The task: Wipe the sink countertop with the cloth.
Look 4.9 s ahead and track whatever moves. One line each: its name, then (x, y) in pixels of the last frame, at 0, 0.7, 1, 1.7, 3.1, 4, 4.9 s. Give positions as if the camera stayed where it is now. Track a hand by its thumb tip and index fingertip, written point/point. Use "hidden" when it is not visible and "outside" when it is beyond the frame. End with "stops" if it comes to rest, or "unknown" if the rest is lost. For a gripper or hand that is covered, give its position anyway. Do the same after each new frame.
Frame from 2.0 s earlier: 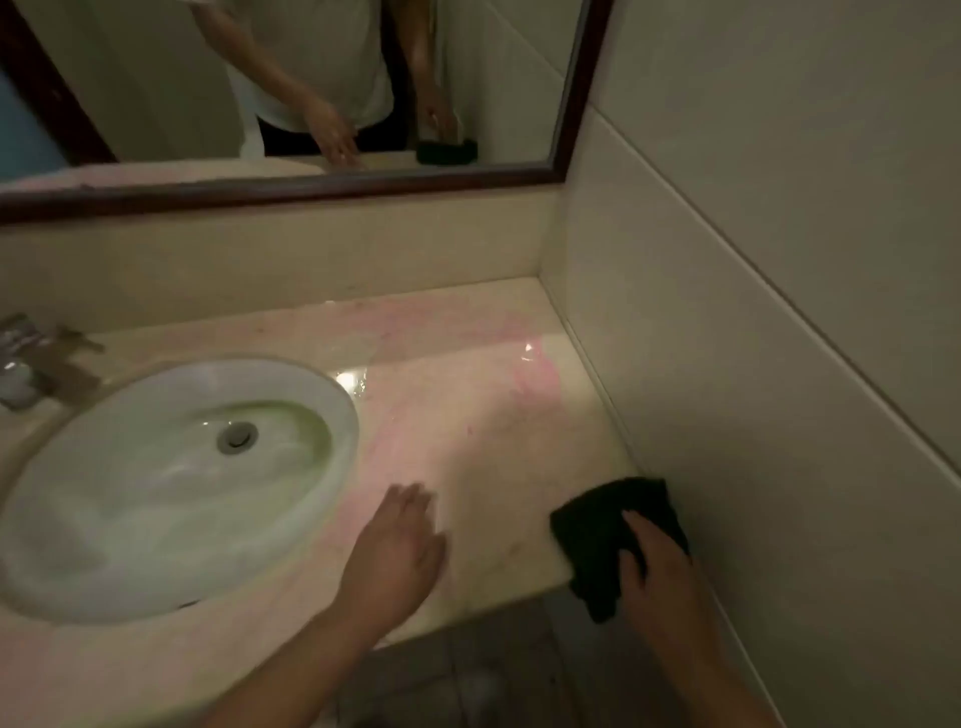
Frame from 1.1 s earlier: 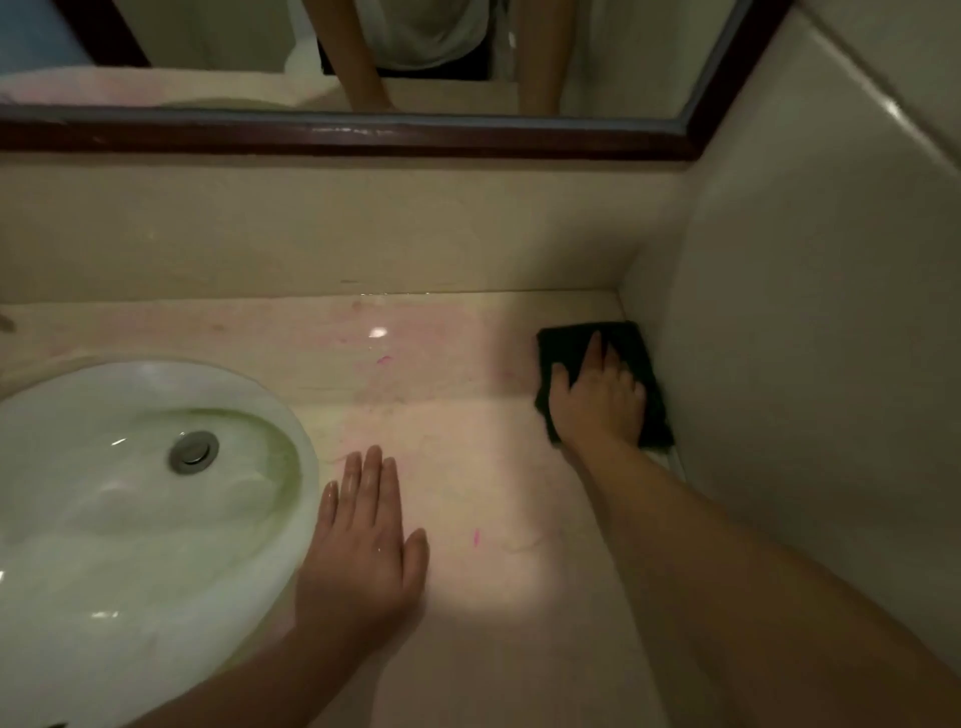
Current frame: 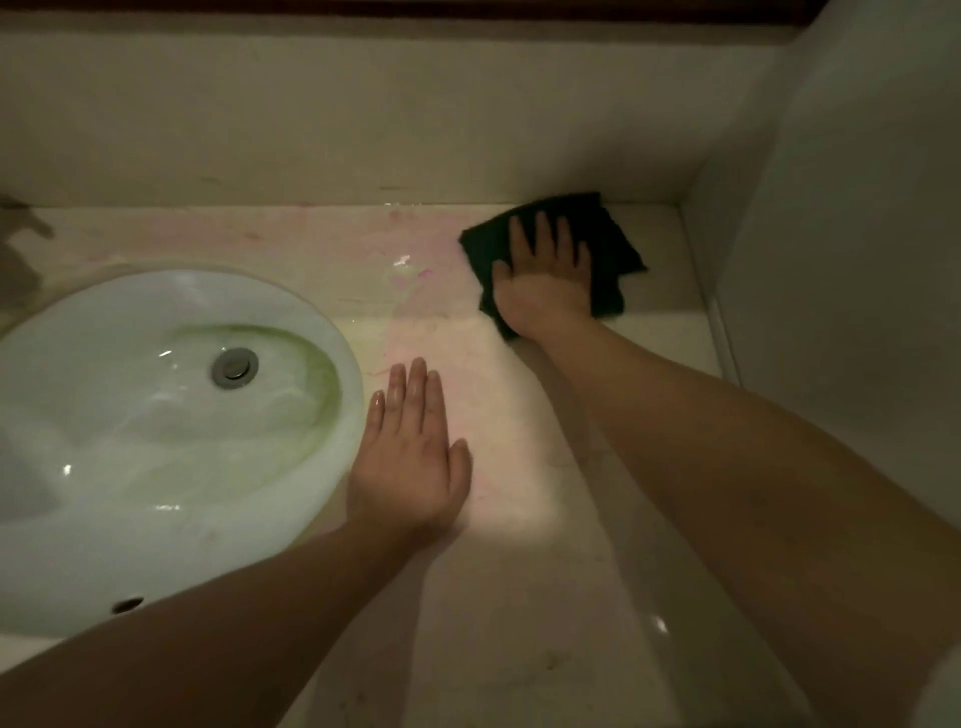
dark green cloth: (551, 258) (645, 470) (616, 639) (701, 589) (409, 543) (425, 382) (535, 246)
left hand: (456, 438)/(427, 373) (434, 499)/(409, 425) (413, 533)/(400, 453) (410, 526)/(395, 449) (428, 590)/(405, 501) (473, 401)/(442, 333) (582, 263)/(572, 211)
right hand: (503, 264)/(521, 224) (584, 465)/(623, 414) (567, 650)/(591, 570) (649, 558)/(707, 515) (486, 521)/(518, 458) (555, 370)/(596, 323) (553, 344)/(588, 302)

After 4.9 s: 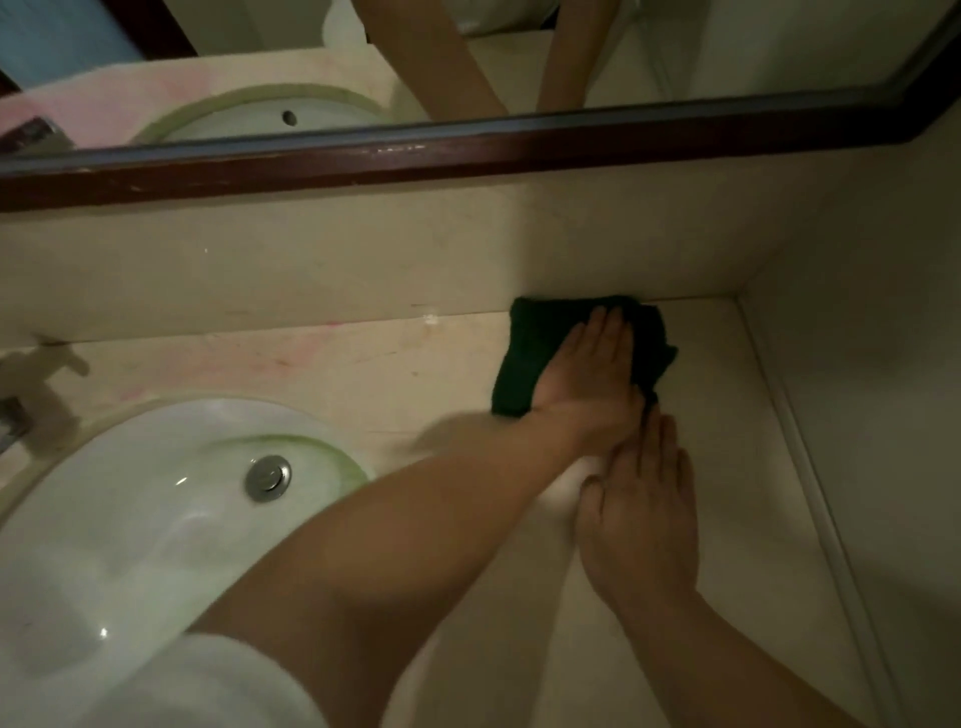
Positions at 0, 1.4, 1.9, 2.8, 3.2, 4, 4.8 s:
dark green cloth: (580, 356) (524, 369) (109, 401) (303, 366) (215, 370) (257, 362) (528, 637)
left hand: (634, 376)/(619, 315) (568, 387)/(563, 326) (34, 389)/(61, 364) (342, 370)/(332, 342) (280, 363)/(250, 360) (305, 373)/(282, 331) outside/(585, 632)
right hand: (608, 477)/(644, 422) (729, 490)/(760, 441) (400, 435)/(455, 395) (417, 399)/(442, 353) (445, 404)/(470, 354) (583, 406)/(613, 356) (583, 412)/(597, 353)

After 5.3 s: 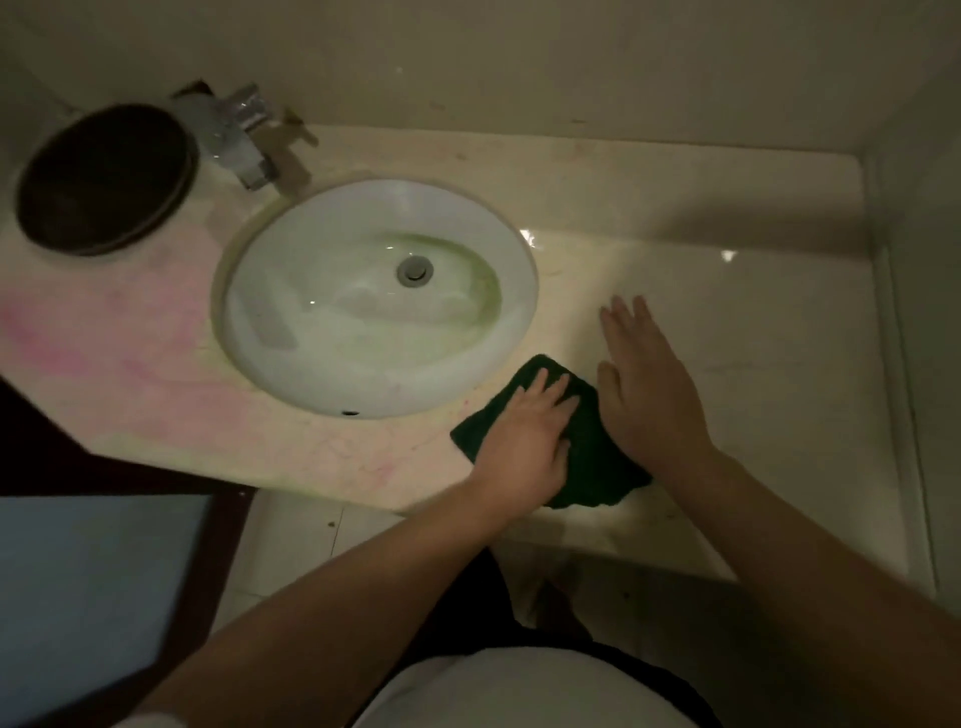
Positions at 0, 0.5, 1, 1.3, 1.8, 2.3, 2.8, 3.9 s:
dark green cloth: (553, 435) (504, 460) (348, 455) (372, 452) (476, 472) (502, 412) (344, 461) (64, 372)
left hand: (559, 435)/(571, 383) (250, 409)/(235, 361) (247, 410)/(240, 362) (253, 409)/(242, 361) (256, 409)/(243, 363) (249, 408)/(242, 361) (231, 402)/(231, 357) (77, 353)/(31, 327)
right hand: (607, 363)/(608, 311) (451, 453)/(501, 408) (320, 465)/(332, 409) (331, 442)/(366, 396) (442, 457)/(488, 420) (462, 393)/(492, 358) (307, 437)/(360, 406) (165, 390)/(206, 345)

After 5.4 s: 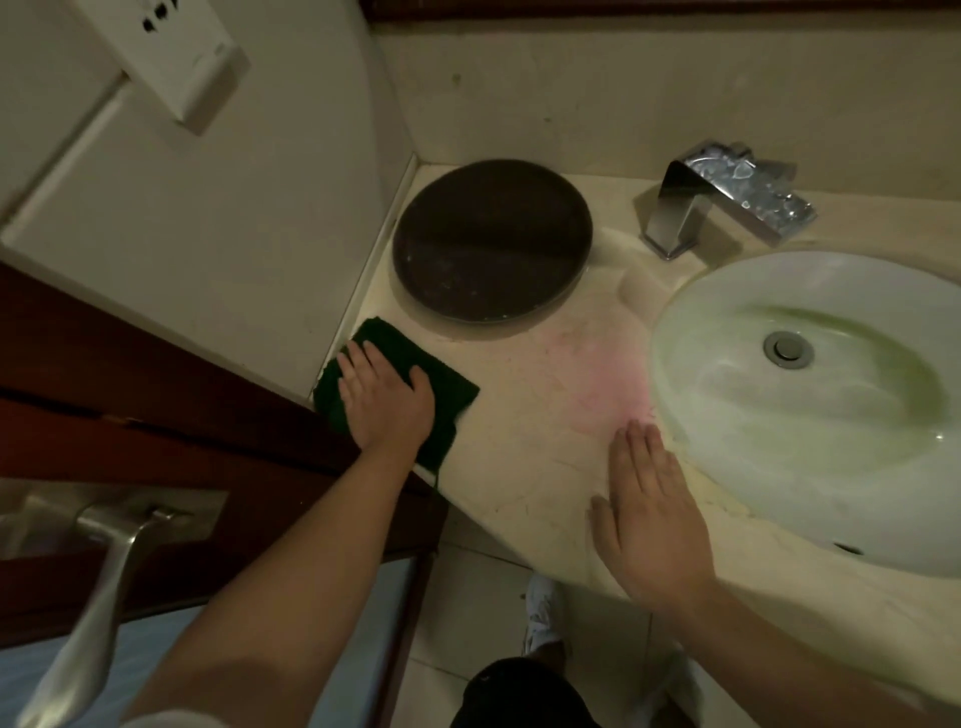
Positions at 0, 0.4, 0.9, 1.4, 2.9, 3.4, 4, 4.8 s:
dark green cloth: (395, 393) (404, 347) (445, 417) (403, 330) (496, 399) (551, 392) (592, 331) (581, 426)
left hand: (411, 370)/(361, 344) (420, 324)/(382, 292) (473, 405)/(449, 352) (424, 309)/(393, 274) (528, 372)/(486, 330) (466, 364)/(464, 339) (468, 361)/(430, 326) (470, 363)/(434, 328)
right hand: (603, 497)/(626, 437) (592, 496)/(621, 435) (589, 492)/(619, 429) (591, 497)/(620, 434) (566, 326)/(571, 291) (542, 382)/(551, 327) (546, 329)/(553, 282) (535, 434)/(545, 374)

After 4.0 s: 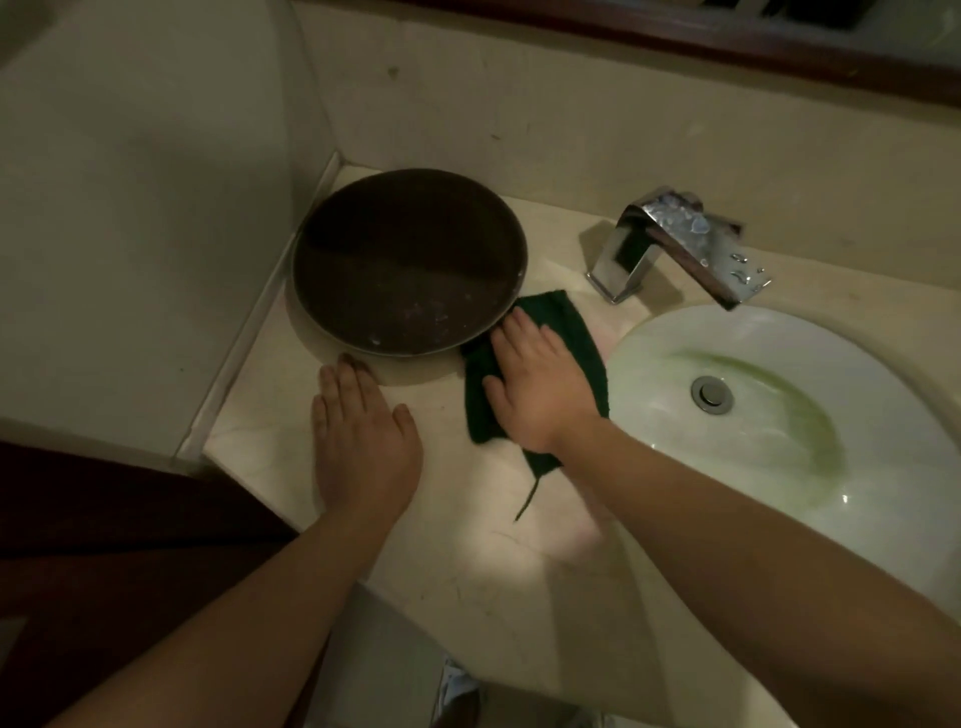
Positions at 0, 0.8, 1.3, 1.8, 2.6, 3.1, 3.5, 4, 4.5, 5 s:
dark green cloth: (536, 378) (522, 491) (551, 407) (638, 339) (602, 325) (461, 498) (382, 476) (343, 365) (327, 319) (402, 491)
round dark brown tray: (410, 263) (410, 263) (410, 263) (410, 263) (410, 263) (410, 263) (412, 261) (488, 286) (493, 280) (487, 275)
left hand: (393, 409)/(348, 363) (396, 411)/(352, 366) (439, 424)/(417, 378) (446, 422)/(417, 375) (439, 426)/(412, 376) (331, 437)/(327, 391) (389, 455)/(345, 402) (348, 353)/(320, 300) (337, 303)/(314, 255) (410, 478)/(373, 419)
right hand: (486, 374)/(495, 320) (470, 501)/(484, 427) (512, 399)/(532, 343) (645, 343)/(649, 319) (570, 361)/(583, 308) (364, 569)/(342, 505) (401, 351)/(405, 329) (503, 388)/(507, 382) (490, 379)/(494, 374) (482, 392)/(482, 369)

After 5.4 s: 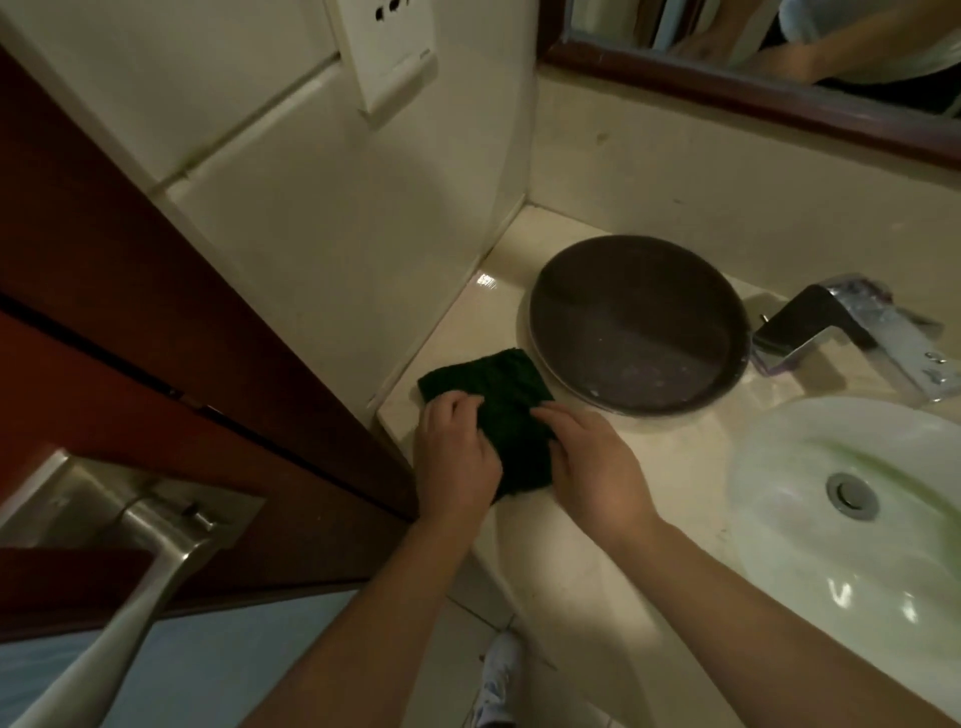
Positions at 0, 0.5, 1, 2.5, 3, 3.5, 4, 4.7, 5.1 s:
dark green cloth: (493, 414) (490, 438) (514, 213) (423, 362) (525, 457) (618, 489) (705, 385) (782, 378) (801, 381)
round dark brown tray: (640, 324) (640, 324) (640, 324) (640, 324) (636, 322) (584, 297) stops
left hand: (477, 430)/(474, 395) (451, 416)/(443, 408) (475, 414)/(439, 377) (426, 408)/(431, 365) (542, 486)/(569, 435) (558, 434)/(571, 412) (552, 443)/(524, 391) stops
right hand: (549, 447)/(535, 410) (517, 399)/(520, 407) (484, 243)/(499, 242) (561, 495)/(566, 441) (683, 387)/(706, 355) (657, 435)/(683, 393) (678, 410)/(704, 366) (751, 397)/(823, 355) (780, 407)/(830, 380)

